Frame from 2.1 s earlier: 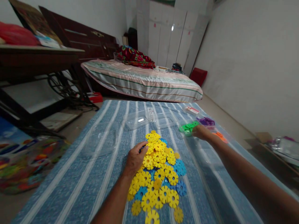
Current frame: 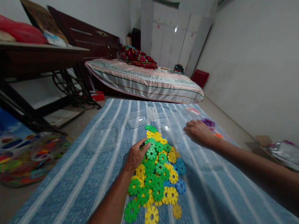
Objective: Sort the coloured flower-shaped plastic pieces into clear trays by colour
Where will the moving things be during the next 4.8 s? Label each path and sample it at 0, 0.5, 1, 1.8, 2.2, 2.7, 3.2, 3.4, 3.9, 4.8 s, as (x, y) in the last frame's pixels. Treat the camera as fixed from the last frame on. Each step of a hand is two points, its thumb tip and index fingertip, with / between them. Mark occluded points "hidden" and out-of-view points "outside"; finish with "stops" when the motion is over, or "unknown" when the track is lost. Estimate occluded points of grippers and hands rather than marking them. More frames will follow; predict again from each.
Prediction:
clear plastic tray: (188, 126) (186, 132) stops
clear plastic tray: (218, 136) (218, 136) (213, 134) (205, 130) (171, 142) (177, 133) (216, 121) (218, 136) stops
clear plastic tray: (209, 124) (209, 124) (209, 124) (209, 124) (209, 124) (209, 124) (209, 124) (209, 124) (206, 122) (198, 117)
bunch of orange flower pieces: (218, 136) (218, 136) (211, 134) (201, 131) (161, 149) (155, 155) stops
bunch of purple plastic pieces: (208, 123) (208, 123) (208, 123) (208, 123) (208, 123) (208, 123) (208, 123) (208, 123) (206, 120) (197, 116)
right hand: (186, 133)/(188, 135) (192, 129)/(193, 126) unknown

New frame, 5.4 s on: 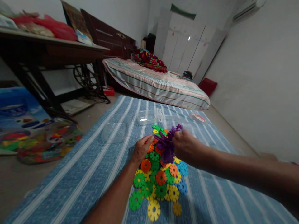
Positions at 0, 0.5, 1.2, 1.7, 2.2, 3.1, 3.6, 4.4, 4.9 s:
clear plastic tray: (177, 136) (182, 134) (213, 124) (209, 131) stops
bunch of purple plastic pieces: (168, 143) (165, 157) (165, 157) (165, 157) (165, 157) hidden hidden hidden hidden
left hand: (153, 137)/(155, 136) (153, 136)/(154, 136) (155, 138)/(153, 136) (154, 137)/(151, 136) (153, 138)/(150, 136) (155, 140)/(149, 133) (154, 136)/(148, 130) (152, 141)/(147, 134) (164, 148)/(159, 140)
right hand: (176, 148)/(182, 150) (184, 150)/(187, 153) (213, 130)/(212, 135) (221, 129)/(218, 127) (179, 142)/(177, 137) (159, 136)/(160, 143) (159, 140)/(156, 139) (186, 180)/(187, 172) (167, 158)/(170, 151)

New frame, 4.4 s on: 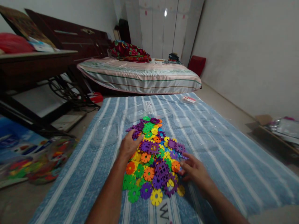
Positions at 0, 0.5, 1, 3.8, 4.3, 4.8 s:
pile of mixed-colour flower pieces: (154, 161) (152, 160) (150, 156) (159, 143) (157, 146) (154, 150)
left hand: (142, 135)/(137, 130) (154, 139)/(150, 133) (151, 133)/(147, 125) unknown
right hand: (178, 161)/(181, 153) (158, 147)/(162, 140) (147, 143)/(151, 131) (170, 140)/(171, 135) (170, 141)/(171, 136) (169, 142)/(169, 137)

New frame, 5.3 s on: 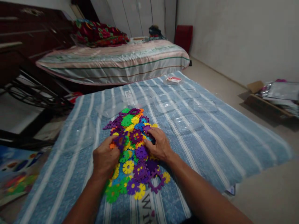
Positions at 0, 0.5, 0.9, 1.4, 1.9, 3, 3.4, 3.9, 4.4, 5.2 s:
pile of mixed-colour flower pieces: (132, 152) (131, 157) (132, 157) (129, 159) (128, 160) (130, 161) (128, 163) (130, 161) (134, 160) (131, 163)
left hand: (119, 141)/(118, 139) (127, 123)/(125, 122) (141, 119)/(133, 112) (132, 130)/(135, 128) (112, 142)/(114, 139) (129, 137)/(132, 128) (121, 161)/(124, 152) (118, 201)/(100, 184) (127, 191)/(112, 169) (131, 149)/(116, 135)
right hand: (145, 140)/(144, 132) (137, 156)/(135, 141) (129, 174)/(128, 149) (133, 165)/(130, 148) (135, 162)/(132, 148) (137, 160)/(133, 148) (136, 161)/(133, 150) (137, 120)/(141, 117) (135, 127)/(143, 128) (118, 133)/(130, 141)

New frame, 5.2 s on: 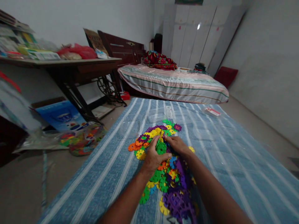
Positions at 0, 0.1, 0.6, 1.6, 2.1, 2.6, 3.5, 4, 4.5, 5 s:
pile of mixed-colour flower pieces: (164, 167) (165, 167) (164, 169) (164, 165) (162, 166) (164, 169) (164, 161) (162, 162) (162, 158) (160, 155)
left hand: (169, 154)/(159, 136) (169, 151)/(163, 135) (168, 138)/(174, 128) (167, 145)/(163, 138) (173, 139)/(171, 138) (181, 139)/(180, 137) (159, 156)/(156, 147) (162, 165)/(153, 144) (150, 189)/(148, 161) (158, 184)/(160, 160)
right hand: (164, 135)/(167, 146) (166, 134)/(166, 146) (168, 138)/(173, 150) (190, 173)/(192, 163) (171, 163)/(174, 152) (165, 155)/(162, 151) (165, 167)/(159, 154) (157, 139)/(159, 131) (179, 136)/(179, 132) (174, 140)/(176, 136)

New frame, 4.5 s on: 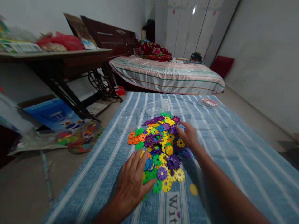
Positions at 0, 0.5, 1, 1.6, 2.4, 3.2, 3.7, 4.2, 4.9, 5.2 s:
pile of mixed-colour flower pieces: (161, 149) (160, 147) (161, 146) (161, 145) (158, 144) (158, 142) (161, 143) stops
left hand: (151, 178)/(148, 153) (159, 173)/(160, 151) (169, 149)/(168, 138) (150, 182)/(149, 160) (160, 158)/(159, 144) (158, 156)/(155, 144) (154, 153)/(154, 144) (145, 148)/(146, 142) (145, 147)/(144, 142) (144, 147)/(144, 141)
right hand: (177, 127)/(177, 123) (173, 131)/(174, 128) (171, 132)/(170, 131) (180, 144)/(179, 140) (168, 120)/(170, 120) (171, 142)/(168, 138) (213, 147)/(214, 142) (205, 143)/(203, 145) (203, 140)/(201, 142) (203, 141)/(202, 139)

